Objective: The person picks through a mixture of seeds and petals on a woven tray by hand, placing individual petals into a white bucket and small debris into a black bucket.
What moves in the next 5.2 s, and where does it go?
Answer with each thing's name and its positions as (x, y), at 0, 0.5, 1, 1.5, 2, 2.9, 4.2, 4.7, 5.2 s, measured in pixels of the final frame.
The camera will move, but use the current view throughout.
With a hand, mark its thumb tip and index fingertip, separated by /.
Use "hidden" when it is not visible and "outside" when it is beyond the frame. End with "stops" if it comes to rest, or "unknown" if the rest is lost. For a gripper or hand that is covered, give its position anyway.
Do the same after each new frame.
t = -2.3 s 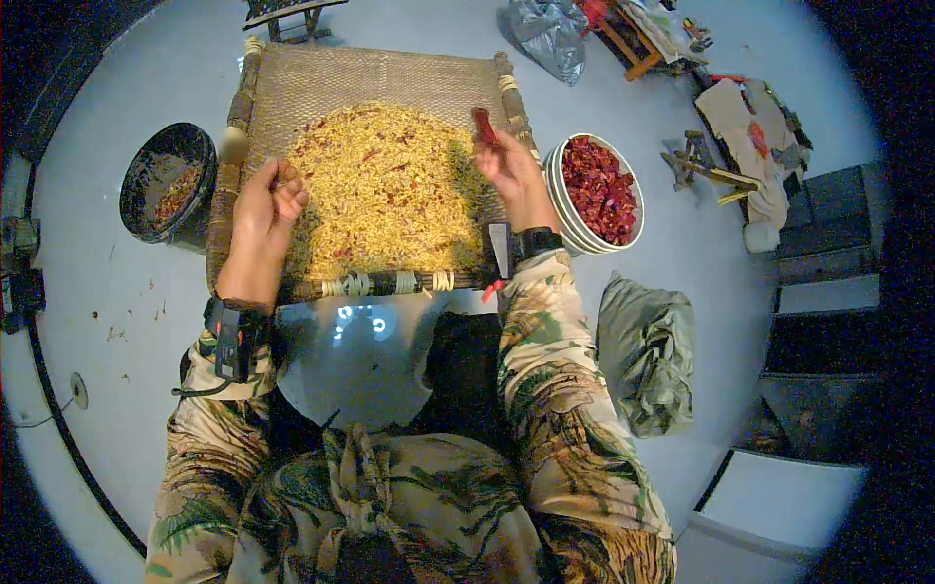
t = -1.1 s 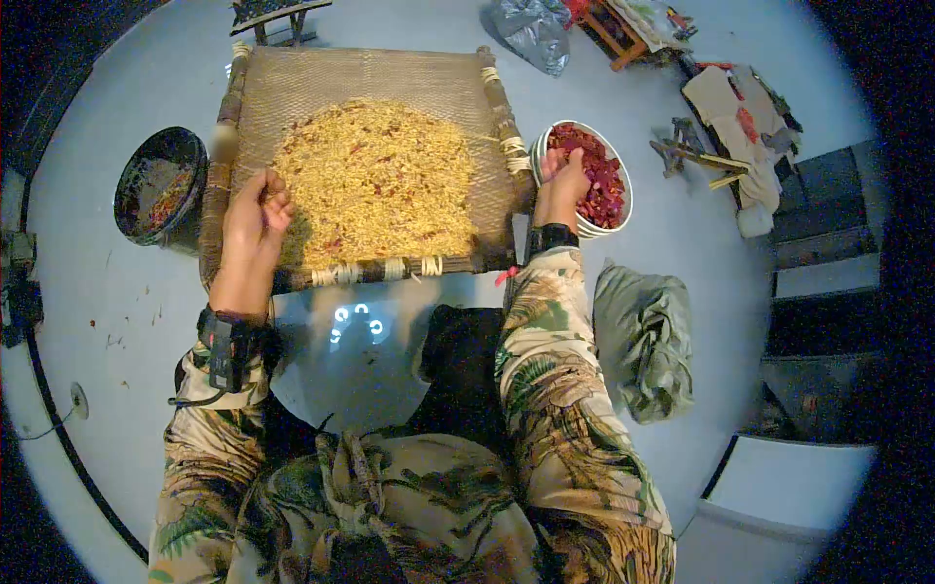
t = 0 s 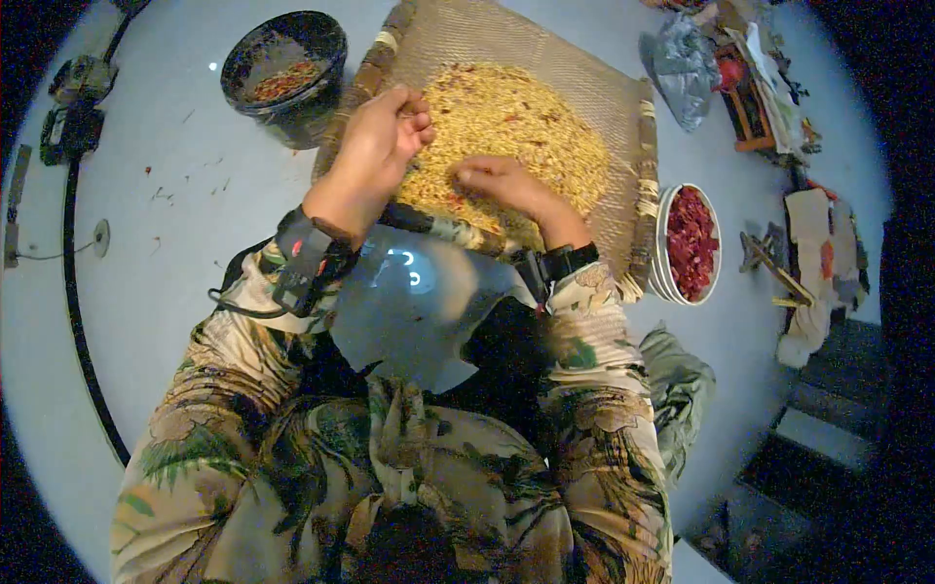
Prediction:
small bunch of thin stem debris: (408, 108) (394, 99) (400, 81) (417, 67) (424, 59) (425, 62) (430, 67) (433, 72) (437, 76)
left hand: (403, 90)/(413, 94) (393, 78)/(403, 83) (395, 58)/(406, 62) (414, 47)/(425, 53) (420, 38)/(432, 44) (422, 37)/(436, 46) (428, 46)/(443, 54) (430, 50)/(444, 56) (436, 54)/(448, 62)
right hand: (466, 178)/(459, 176) (442, 160)/(440, 148) (505, 156)/(503, 152) (435, 162)/(434, 150) (475, 137)/(484, 143) (445, 159)/(444, 155) (451, 179)/(453, 180) (480, 195)/(478, 197) (475, 205)/(475, 198)

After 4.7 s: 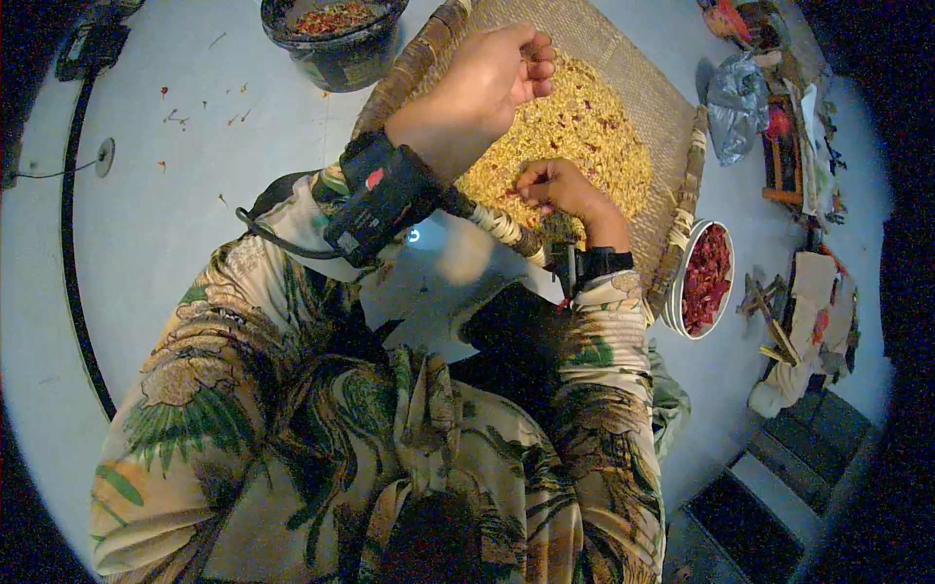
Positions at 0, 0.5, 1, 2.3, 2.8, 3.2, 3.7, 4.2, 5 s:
small red petal fragments: (517, 188) (513, 190) (514, 192) (536, 175) (536, 177) (561, 157) (597, 146) (619, 144) hidden
small bunch of thin stem debris: (526, 54) (529, 60) (530, 60) (529, 63) (531, 61) (532, 63) (533, 66) (540, 67) (541, 75)
left hand: (529, 29)/(543, 41) (534, 36)/(546, 49) (535, 34)/(548, 47) (540, 42)/(551, 53) (538, 40)/(550, 49) (541, 39)/(552, 50) (551, 63)/(557, 56) (563, 80)/(566, 63) (555, 55)/(559, 64)
right hand: (527, 189)/(524, 190) (517, 197)/(519, 189) (517, 198)/(522, 195) (542, 177)/(544, 173) (542, 176)/(546, 173) (564, 156)/(561, 158) (610, 142)/(600, 140) (651, 142)/(629, 133) (764, 298)/(749, 275)

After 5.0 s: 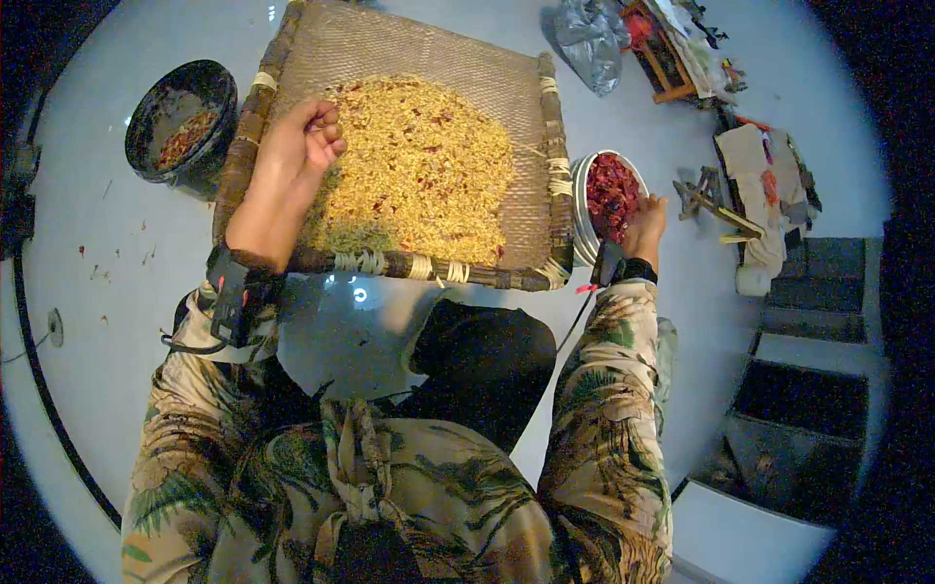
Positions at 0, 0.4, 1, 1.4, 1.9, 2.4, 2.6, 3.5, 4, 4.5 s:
small bunch of thin stem debris: (314, 124) (298, 117) (241, 93) (247, 86) hidden hidden hidden (265, 90) (285, 96) hidden
left hand: (318, 100)/(324, 106) (300, 97)/(308, 104) (236, 71)/(247, 75) (243, 64)/(252, 68) (250, 64)/(259, 67) (258, 67)/(267, 70) (257, 66)/(268, 71) (264, 66)/(273, 72) (283, 71)/(293, 77) (324, 93)/(337, 99)
right hand: (666, 194)/(641, 181) (503, 132)/(498, 129) (303, 218)/(283, 201) (329, 178)/(321, 167) (410, 137)/(414, 118) (406, 188)/(403, 159) (382, 205)/(370, 179) (409, 125)/(416, 118) (450, 133)/(464, 143) (438, 120)/(436, 123)

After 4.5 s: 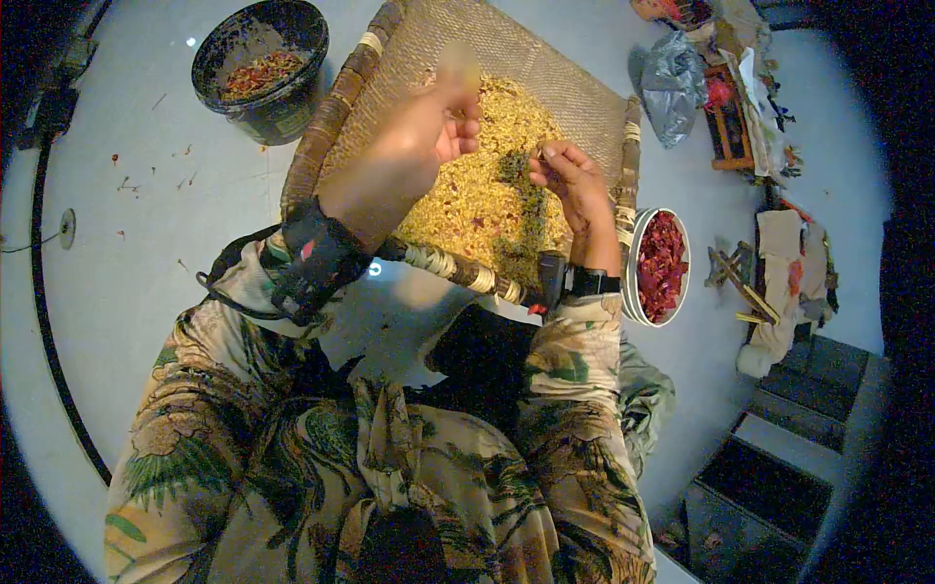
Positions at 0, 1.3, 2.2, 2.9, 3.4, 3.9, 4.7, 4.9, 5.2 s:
small bunch of thin stem debris: hidden (432, 107) (439, 122) (409, 95) (413, 88) (454, 137) (430, 94) stops
left hand: (459, 86)/(470, 98) (432, 82)/(445, 90) (437, 95)/(452, 105) (409, 68)/(420, 74) (425, 78)/(429, 69) (447, 104)/(466, 116) (431, 69)/(442, 75) (433, 68)/(445, 72) (439, 71)/(450, 75)
right hand: (550, 148)/(545, 149) (506, 180)/(509, 169) (506, 139)/(503, 134) (445, 158)/(437, 143) (477, 125)/(478, 121) (495, 103)/(491, 92) (523, 113)/(538, 108) (510, 104)/(530, 99) (453, 102)/(467, 83)

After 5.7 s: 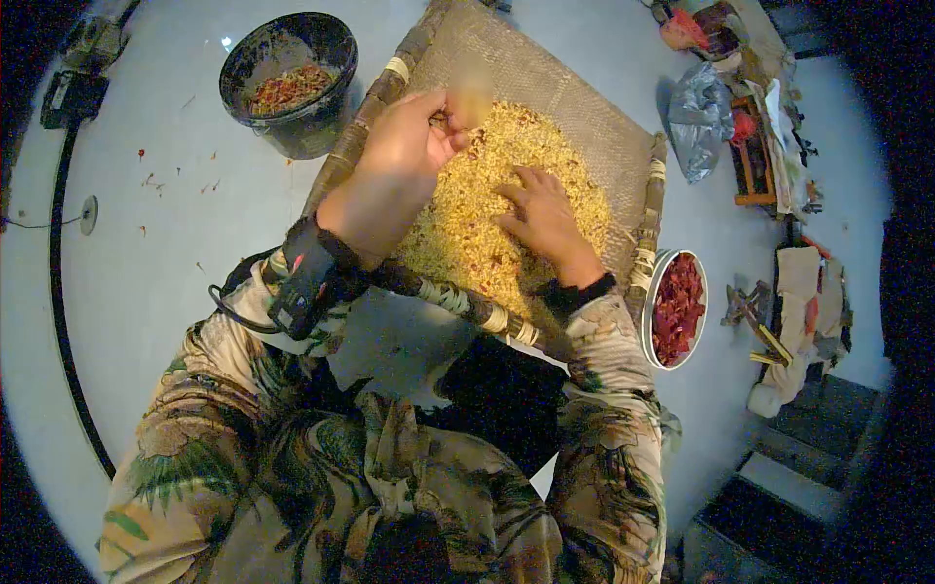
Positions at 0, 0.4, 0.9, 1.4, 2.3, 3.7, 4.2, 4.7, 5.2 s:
small bunch of thin stem debris: (438, 118) (419, 110) (396, 97) (402, 100) (420, 108) (416, 112) (436, 135) (478, 179) (480, 182)
left hand: (443, 93)/(452, 98) (419, 85)/(425, 86) (394, 70)/(404, 76) (399, 72)/(410, 74) (419, 80)/(427, 82) (418, 86)/(425, 89) (442, 108)/(448, 112) (480, 155)/(492, 166) (484, 155)/(492, 167)
right hand: (504, 216)/(504, 187) (512, 193)/(516, 175) (468, 165)/(468, 156) (451, 159)/(453, 150) (523, 175)/(522, 177) (519, 182)/(522, 180) (529, 174)/(527, 173) (533, 174)/(522, 168) (567, 173)/(553, 168)

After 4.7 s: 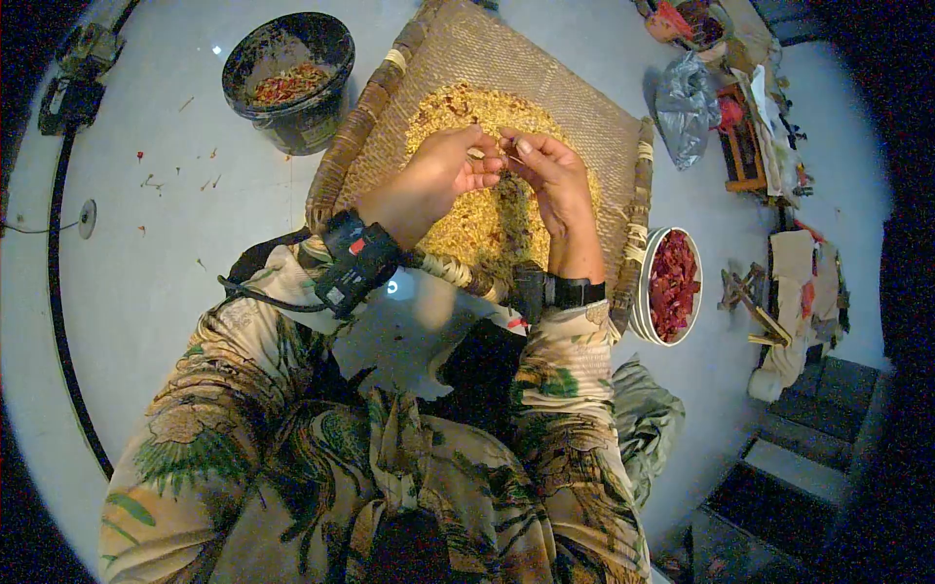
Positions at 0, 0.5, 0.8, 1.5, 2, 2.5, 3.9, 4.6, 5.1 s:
small bunch of thin stem debris: (476, 152) (478, 154) (461, 130) (443, 99) (450, 101) (447, 107) (453, 108) (452, 121) (479, 156)
left hand: (477, 130)/(488, 140) (481, 129)/(489, 140) (468, 122)/(475, 120) (446, 79)/(452, 79) (455, 82)/(461, 84) (457, 90)/(463, 90) (462, 89)/(470, 93) (466, 115)/(474, 110) (481, 133)/(492, 143)
right hand: (526, 144)/(515, 140) (558, 145)/(544, 142) (585, 166)/(585, 167) (564, 163)/(581, 164) (496, 150)/(521, 132) (466, 188)/(472, 159) (565, 181)/(568, 179) (539, 155)/(540, 153) (517, 152)/(514, 148)

